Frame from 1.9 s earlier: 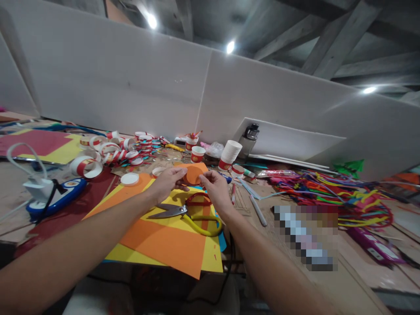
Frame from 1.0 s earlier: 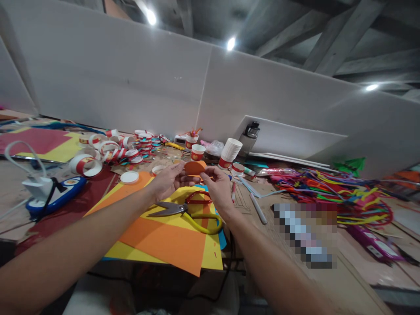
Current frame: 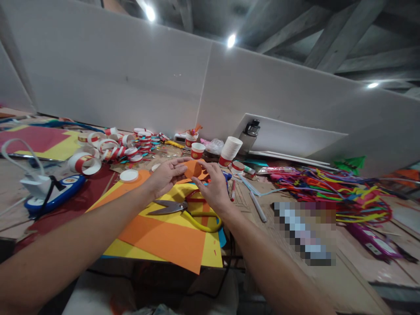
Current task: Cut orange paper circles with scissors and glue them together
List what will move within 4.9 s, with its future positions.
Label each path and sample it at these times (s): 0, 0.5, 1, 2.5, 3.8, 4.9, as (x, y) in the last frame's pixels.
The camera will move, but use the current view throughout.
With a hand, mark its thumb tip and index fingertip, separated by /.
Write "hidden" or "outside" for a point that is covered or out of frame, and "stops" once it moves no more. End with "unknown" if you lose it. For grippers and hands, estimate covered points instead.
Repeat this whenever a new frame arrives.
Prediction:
orange paper circle: (191, 169) (191, 170) (183, 169) (189, 160) (185, 162) (188, 162)
orange paper circle: (196, 170) (194, 171) (196, 178) (187, 187) stops
blue hot glue gun: (228, 177) (228, 177) (228, 177) (231, 164) (230, 162) (209, 161)
left hand: (189, 168)/(190, 159) (188, 170)/(190, 163) (182, 165)/(180, 165) (188, 160)/(186, 158) (182, 164)/(184, 159) (188, 165)/(191, 160)
right hand: (193, 177)/(196, 162) (197, 173)/(198, 170) (199, 178)/(201, 175) (225, 174)/(224, 171) (226, 169)/(227, 166) (206, 172)/(206, 165)

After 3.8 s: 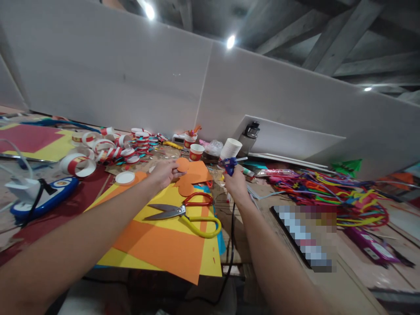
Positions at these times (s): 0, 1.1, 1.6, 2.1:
orange paper circle: (183, 164) (187, 164) (186, 164) (183, 156)
blue hot glue gun: (230, 164) (209, 164) (208, 164) hidden
right hand: (225, 172)/(226, 169) (206, 175)/(205, 168) (204, 176)/(203, 167) unknown

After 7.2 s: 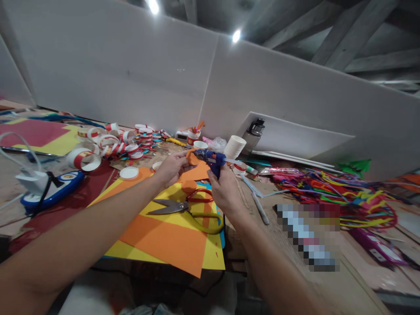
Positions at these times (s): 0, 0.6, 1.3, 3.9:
orange paper circle: (192, 157) (192, 156) (189, 151) (188, 149)
left hand: (195, 158)/(199, 153) (192, 160)/(195, 152) (188, 158)/(192, 146) (187, 156)/(193, 144)

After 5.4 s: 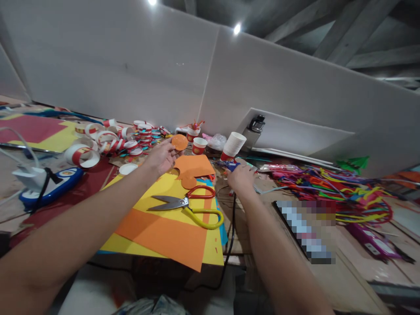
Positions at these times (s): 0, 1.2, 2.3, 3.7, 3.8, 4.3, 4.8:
orange paper circle: (179, 142) (197, 158) (200, 160) (196, 157) (197, 158) (201, 162) (200, 161)
orange paper circle: (188, 182) (202, 160) (201, 160) (197, 157) (198, 158) (202, 162) (201, 161)
left hand: (179, 148)/(179, 133) (196, 161)/(201, 154) (203, 161)/(202, 159) (200, 158)/(197, 161) (201, 159)/(197, 162) (207, 162)/(199, 167) (206, 163)/(197, 168)

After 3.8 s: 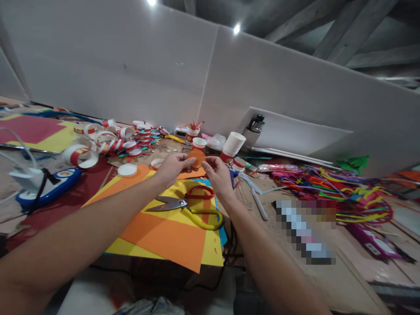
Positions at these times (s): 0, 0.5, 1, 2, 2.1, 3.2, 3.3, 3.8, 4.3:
orange paper circle: (196, 158) (200, 162) (199, 161) (202, 163) (204, 164) (200, 165) (200, 166) (199, 172) (199, 170)
orange paper circle: (197, 158) (201, 162) (199, 161) (203, 163) (205, 164) (200, 165) (200, 166) (199, 172) (199, 170)
left hand: (200, 159)/(196, 162) (206, 162)/(199, 167) (205, 163)/(196, 168) (205, 168)/(199, 172) (206, 168)/(201, 171) (200, 167)/(194, 168) (199, 171)/(194, 168) (203, 180)/(197, 178) (202, 179)/(195, 176)
right hand: (203, 161)/(204, 159) (200, 162)/(204, 171) (201, 161)/(202, 167) (203, 163)/(204, 166) (203, 164)/(205, 167) (202, 164)/(204, 168) (202, 164)/(203, 168) (200, 166)/(204, 173) (200, 165)/(204, 173)

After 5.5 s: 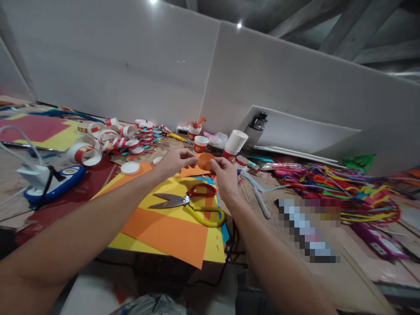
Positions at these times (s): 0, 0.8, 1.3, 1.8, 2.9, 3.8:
orange paper offcut: (194, 169) (195, 164) (193, 148) (200, 146) (203, 150) (190, 151)
left hand: (199, 160)/(196, 162) (188, 165)/(188, 152) (185, 144)/(181, 141) (189, 150)/(195, 149) (198, 156)/(206, 159) (190, 154)/(187, 160)

